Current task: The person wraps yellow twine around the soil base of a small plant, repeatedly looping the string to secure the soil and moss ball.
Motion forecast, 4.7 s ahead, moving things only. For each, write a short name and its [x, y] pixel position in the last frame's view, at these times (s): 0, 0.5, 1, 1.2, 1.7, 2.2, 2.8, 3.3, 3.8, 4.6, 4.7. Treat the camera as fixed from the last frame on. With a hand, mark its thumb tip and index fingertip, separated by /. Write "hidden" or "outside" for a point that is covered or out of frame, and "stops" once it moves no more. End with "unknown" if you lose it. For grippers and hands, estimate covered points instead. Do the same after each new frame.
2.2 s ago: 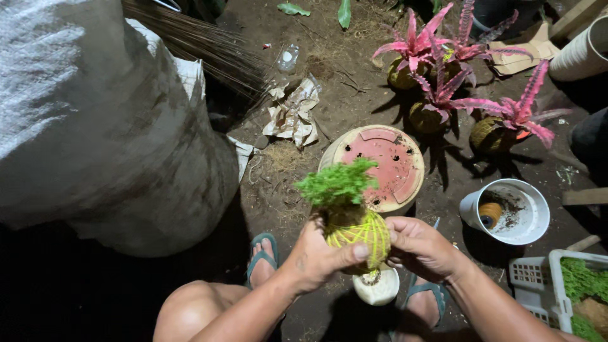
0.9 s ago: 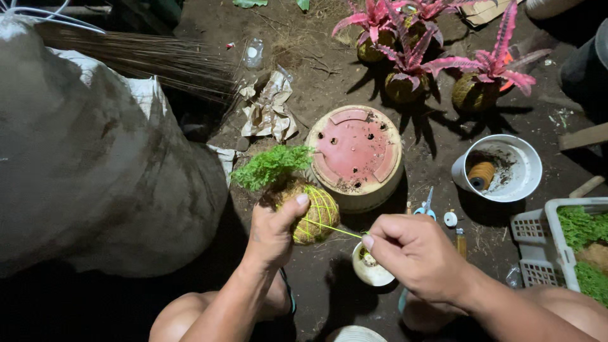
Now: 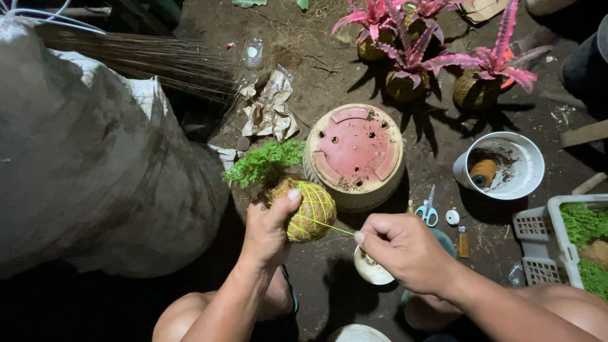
small green plant with moss ball: [300, 204] [299, 205] [301, 207] [301, 206] [310, 201] [288, 194] [287, 194] [295, 209] [300, 215] [320, 208] [322, 209]
yellow twine: [336, 229] [339, 230] [330, 230] [329, 227] [353, 203] [324, 222] [334, 229] [342, 216] [336, 213] [346, 229] [344, 233]
left hand: [293, 194]/[300, 182] [295, 196]/[300, 182] [289, 193]/[303, 190] [282, 192]/[306, 185] [281, 188]/[316, 180] [284, 186]/[286, 169] [275, 184]/[284, 167] [268, 198]/[294, 178] [273, 207]/[309, 167] [309, 193]/[327, 195] [310, 194]/[328, 197]
right hand: [359, 237]/[366, 256] [364, 239]/[372, 257] [340, 233]/[346, 248] [335, 230]/[342, 241] [350, 215]/[338, 196] [341, 222]/[342, 219] [362, 237]/[368, 244] [352, 221]/[354, 225] [346, 223]/[340, 202] [345, 234]/[371, 226] [359, 235]/[377, 228]

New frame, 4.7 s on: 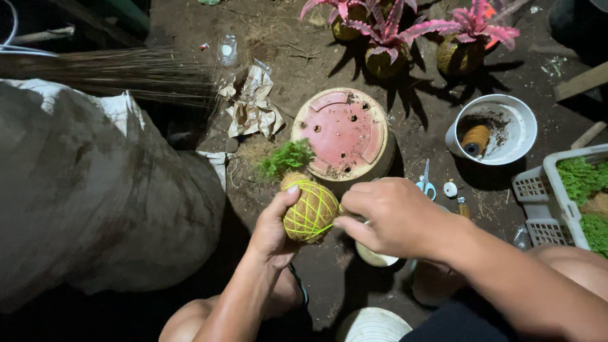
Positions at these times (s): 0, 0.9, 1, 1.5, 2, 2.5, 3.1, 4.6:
small green plant with moss ball: [307, 203] [315, 214] [313, 215] [320, 233] [324, 233] [333, 242] [330, 236] [325, 235]
yellow twine: [326, 227] [340, 203] [337, 202] [343, 214] [340, 232] [359, 229] [359, 223] [347, 214]
left hand: [292, 190]/[312, 191] [299, 203]/[323, 201] [298, 204]/[322, 202] [289, 221]/[325, 205] [333, 256]/[328, 219] [335, 280]/[341, 216] [315, 268]/[336, 202] [324, 257]/[322, 193]
right hand: [341, 227]/[359, 218] [344, 204]/[352, 202] [341, 205]/[348, 205] [348, 238]/[355, 234] [345, 249]/[352, 248] [374, 237]/[375, 229] [370, 221]/[376, 213] [346, 210]/[331, 197]

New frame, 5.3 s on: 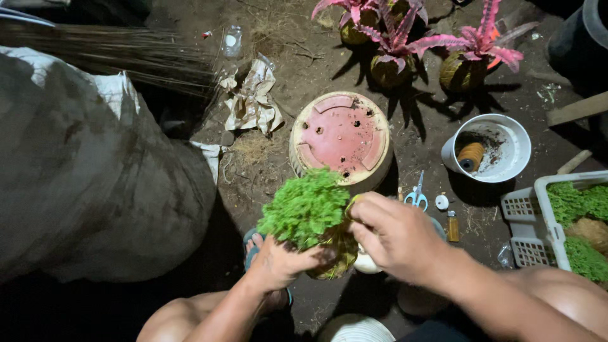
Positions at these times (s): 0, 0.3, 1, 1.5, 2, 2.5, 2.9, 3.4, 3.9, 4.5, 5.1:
small green plant with moss ball: [321, 237] [311, 245] [307, 250] [309, 247] [310, 248] [307, 252] [296, 260] [293, 255] [310, 207] [285, 216] [290, 229]
yellow twine: [349, 215] [349, 231] [346, 235] [349, 225] [350, 225] [345, 236] [347, 226] [334, 220] [350, 190] [332, 222] [333, 231]
left hand: [324, 255]/[326, 232] [305, 269]/[308, 253] [311, 279]/[318, 218] [296, 279]/[303, 251] [297, 278]/[304, 252] [292, 276]/[302, 243] [293, 268]/[311, 221] [286, 282]/[293, 240] [300, 235]/[304, 214] [281, 227]/[286, 191] [270, 241]/[297, 194]
right hand: [351, 226]/[355, 219] [362, 231]/[370, 227] [361, 231]/[362, 228] [359, 225]/[365, 216] [360, 223]/[366, 216] [362, 231]/[366, 230] [346, 237]/[347, 241] [336, 229]/[339, 232] [354, 199]/[350, 204] [354, 224]/[369, 233] [343, 230]/[361, 241]

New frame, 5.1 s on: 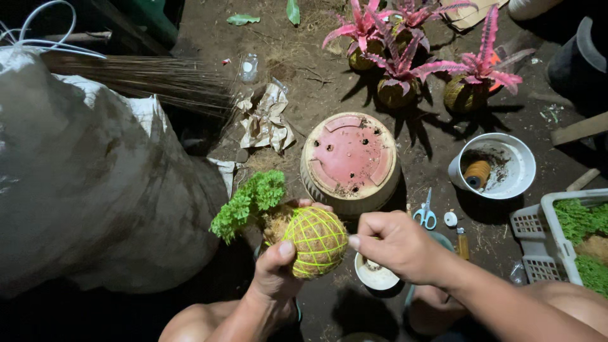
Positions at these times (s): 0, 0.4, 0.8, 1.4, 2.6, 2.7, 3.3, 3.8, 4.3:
small green plant with moss ball: [304, 237] [306, 218] [309, 214] [301, 210] [309, 218] [311, 221] [323, 220] [327, 233] [331, 239]
yellow twine: [344, 240] [338, 227] [327, 246] [326, 244] [363, 223] [367, 221] [352, 241] [358, 245] [361, 238]
left hand: [286, 246]/[310, 204] [273, 224]/[318, 207] [305, 212]/[319, 208] [288, 199]/[303, 193] [284, 214]/[322, 205] [284, 216]/[322, 207] [323, 212]/[327, 202] [320, 222]/[341, 213] [317, 235]/[342, 220]
right hand: [354, 239]/[371, 250] [344, 228]/[354, 241] [337, 251]/[349, 251] [346, 252]/[353, 267] [346, 241]/[357, 205] [346, 249]/[350, 198] [340, 257]/[348, 213] [375, 242]/[382, 236] [364, 239]/[366, 236]

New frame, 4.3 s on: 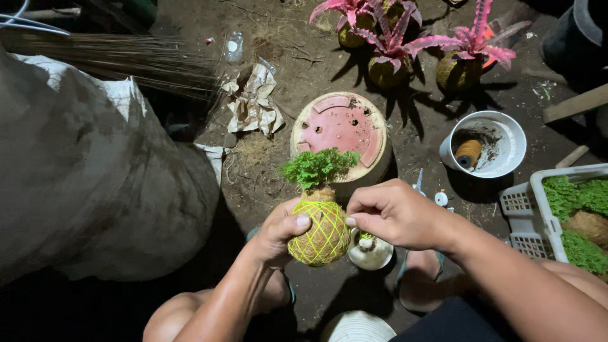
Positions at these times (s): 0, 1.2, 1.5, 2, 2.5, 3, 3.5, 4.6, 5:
small green plant with moss ball: [318, 223] [351, 138] [357, 130] [348, 135] [341, 135] stops
yellow twine: [349, 221] [359, 153] [360, 146] [353, 147] [349, 140] [341, 140] [337, 142] [346, 136] [355, 128]
left hand: [304, 219]/[331, 204] [346, 131]/[341, 130] [357, 157]/[341, 112] [353, 154]/[338, 120] [349, 153]/[331, 121] [344, 140]/[336, 113] [342, 143]/[325, 122] [344, 137]/[341, 130] [335, 133]/[332, 132]
right hand: [352, 223]/[354, 220] [362, 149]/[371, 153] [352, 147]/[363, 149] [360, 146]/[368, 145] [351, 139]/[358, 144] [347, 139]/[351, 148] [343, 139]/[347, 148] [351, 136]/[349, 139] [379, 126]/[375, 125]

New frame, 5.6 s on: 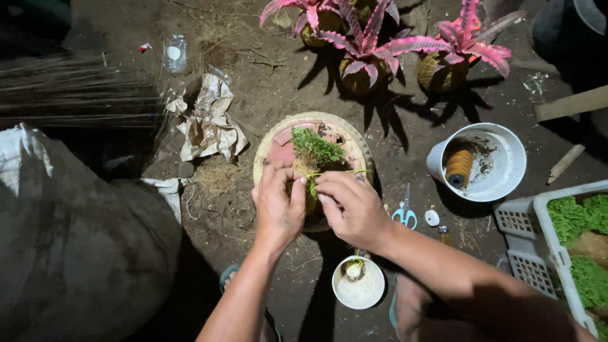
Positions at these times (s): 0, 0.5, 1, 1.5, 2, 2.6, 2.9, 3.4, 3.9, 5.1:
right hand: [324, 197]/[322, 188] [312, 178]/[313, 176] [313, 187]/[305, 173] [312, 184]/[305, 171] [313, 182]/[311, 176] [322, 179]/[324, 173] [330, 180]/[332, 163] [323, 177]/[319, 176] [314, 184]/[315, 177] [316, 184]/[318, 182]

